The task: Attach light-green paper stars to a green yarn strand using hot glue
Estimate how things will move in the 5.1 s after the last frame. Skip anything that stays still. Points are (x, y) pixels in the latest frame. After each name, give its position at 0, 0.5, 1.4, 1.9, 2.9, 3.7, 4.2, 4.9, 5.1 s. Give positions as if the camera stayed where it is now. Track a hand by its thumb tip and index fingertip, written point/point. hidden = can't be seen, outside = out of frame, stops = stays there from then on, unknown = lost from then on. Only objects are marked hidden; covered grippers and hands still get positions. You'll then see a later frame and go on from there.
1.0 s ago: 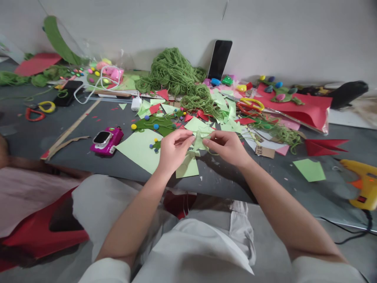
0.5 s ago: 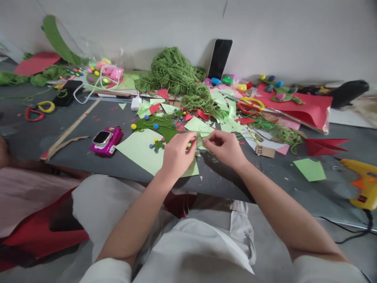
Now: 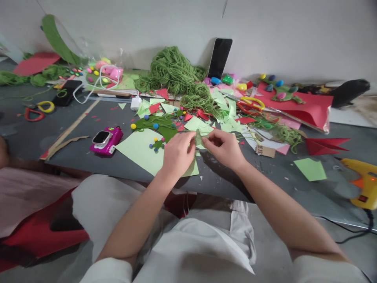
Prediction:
light-green paper star: (199, 141) (198, 137) (200, 138) (196, 138) (203, 154) (201, 150) (201, 149) (196, 141) (195, 141)
green yarn strand: (203, 138) (203, 136) (205, 139) (201, 141) (208, 150) (207, 152) (205, 143) (201, 142) (201, 141)
left hand: (191, 142)/(197, 137) (190, 131)/(189, 133) (200, 138)/(197, 137) (195, 135)/(189, 134) (205, 153)/(200, 155) (202, 151)/(198, 152) (202, 151)/(198, 152) (196, 139)/(190, 143) (195, 138)/(190, 140)
right hand: (203, 140)/(211, 146) (204, 138)/(208, 143) (202, 141)/(210, 146) (202, 143)/(200, 147) (209, 156)/(206, 158) (208, 152)/(210, 156) (203, 145)/(205, 148) (203, 145)/(199, 145) (204, 145)/(199, 145)

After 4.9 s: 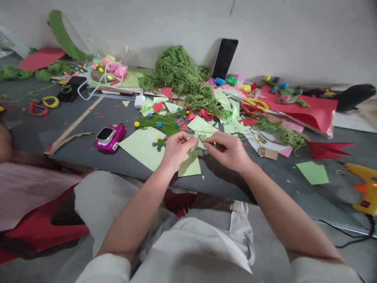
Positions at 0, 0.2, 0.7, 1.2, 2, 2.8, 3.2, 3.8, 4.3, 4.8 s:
light-green paper star: (200, 141) (199, 141) (200, 147) (207, 157) (204, 151) (202, 147) (201, 145) (200, 142) (207, 156) (206, 160)
green yarn strand: (204, 141) (204, 141) (205, 148) (212, 151) (208, 147) (206, 144) (206, 144) (206, 148) (212, 152) (211, 155)
left hand: (200, 139)/(193, 142) (198, 137)/(193, 139) (203, 142)/(197, 143) (211, 157)/(206, 156) (206, 150)/(206, 148) (199, 147)/(206, 138) (200, 147)/(205, 133) (202, 142)/(198, 137) (207, 158)/(206, 150) (205, 161)/(207, 151)
right hand: (207, 145)/(202, 145) (207, 145)/(203, 145) (204, 152)/(211, 157) (212, 156)/(216, 159) (208, 147)/(207, 150) (208, 147)/(205, 147) (207, 146)/(205, 148) (206, 149)/(206, 152) (211, 155)/(211, 158) (212, 156)/(212, 159)

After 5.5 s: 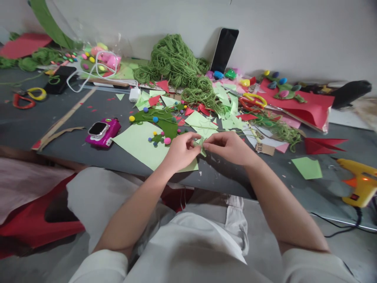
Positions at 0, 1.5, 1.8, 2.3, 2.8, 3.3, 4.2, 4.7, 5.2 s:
light-green paper star: (201, 145) (200, 146) (198, 136) (204, 144) (203, 149) (200, 139) (201, 140) (208, 154) (205, 153)
green yarn strand: (204, 145) (205, 145) (203, 137) (208, 141) (208, 146) (206, 143) (206, 147) (212, 150) (210, 149)
left hand: (202, 147)/(201, 140) (200, 147)/(200, 142) (199, 135)/(196, 131) (205, 146)/(203, 141) (203, 150)/(203, 144) (202, 139)/(199, 134) (201, 139)/(198, 135) (206, 154)/(206, 151) (203, 152)/(204, 151)
right hand: (203, 146)/(204, 150) (206, 147)/(206, 149) (206, 141)/(203, 142) (208, 146)/(207, 149) (210, 148)/(211, 151) (207, 147)/(207, 151) (207, 151)/(207, 154) (211, 153)/(210, 154) (211, 152)/(212, 153)

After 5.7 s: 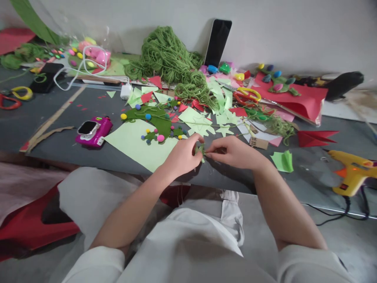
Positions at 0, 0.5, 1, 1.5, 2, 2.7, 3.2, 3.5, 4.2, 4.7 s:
light-green paper star: (201, 149) (202, 151) (201, 152) (200, 143) (186, 139) (192, 145) (189, 136) (188, 135) (191, 140) (192, 150)
green yarn strand: (206, 154) (206, 155) (206, 156) (205, 155) (193, 145) (198, 143) (197, 138) (195, 139) (198, 143) (197, 146)
left hand: (200, 152)/(205, 146) (202, 152)/(206, 144) (203, 153)/(208, 149) (205, 144)/(205, 138) (193, 138)/(191, 131) (197, 148)/(194, 141) (194, 136)/(189, 130) (193, 132)/(187, 125) (199, 140)/(191, 134) (199, 152)/(195, 145)
right hand: (209, 155)/(208, 158) (211, 162)/(208, 163) (211, 162)/(208, 162) (208, 157)/(204, 160) (195, 148)/(195, 152) (200, 147)/(201, 148) (199, 141)/(200, 143) (194, 141)/(197, 144) (197, 146)/(198, 148) (200, 149)/(200, 150)

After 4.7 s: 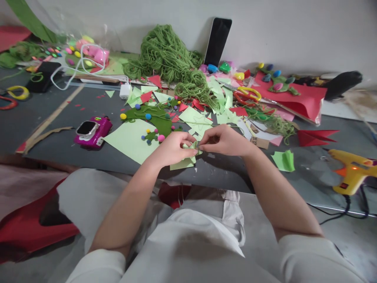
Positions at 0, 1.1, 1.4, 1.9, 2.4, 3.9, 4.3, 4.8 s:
light-green paper star: (193, 150) (190, 135) (191, 136) (195, 153) (193, 149) (193, 145) (195, 152) (191, 140)
green yarn strand: (199, 146) (198, 139) (198, 141) (200, 149) (199, 147) (199, 145) (200, 148) (197, 138)
left hand: (200, 152)/(196, 145) (197, 136)/(191, 128) (199, 138)/(193, 130) (201, 156)/(197, 148) (198, 151)/(194, 146) (200, 149)/(194, 143) (200, 154)/(197, 150) (198, 141)/(192, 138)

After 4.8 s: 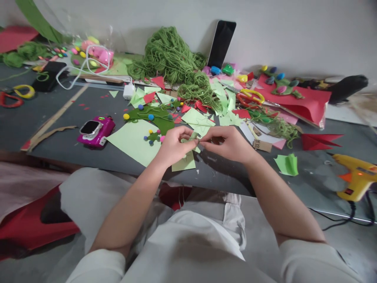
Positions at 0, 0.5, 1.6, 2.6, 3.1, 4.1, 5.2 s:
green yarn strand: (200, 140) (199, 139) (200, 139) (199, 147) (200, 139) (199, 151) (201, 139)
left hand: (201, 143)/(195, 139) (201, 138)/(194, 134) (199, 134)/(193, 131) (198, 147)/(196, 143) (201, 135)/(195, 133) (202, 154)/(199, 146) (200, 135)/(193, 130)
right hand: (203, 145)/(202, 146) (204, 144)/(201, 147) (201, 144)/(204, 146) (204, 150)/(203, 151) (202, 142)/(204, 144) (202, 152)/(203, 154) (201, 141)/(204, 144)

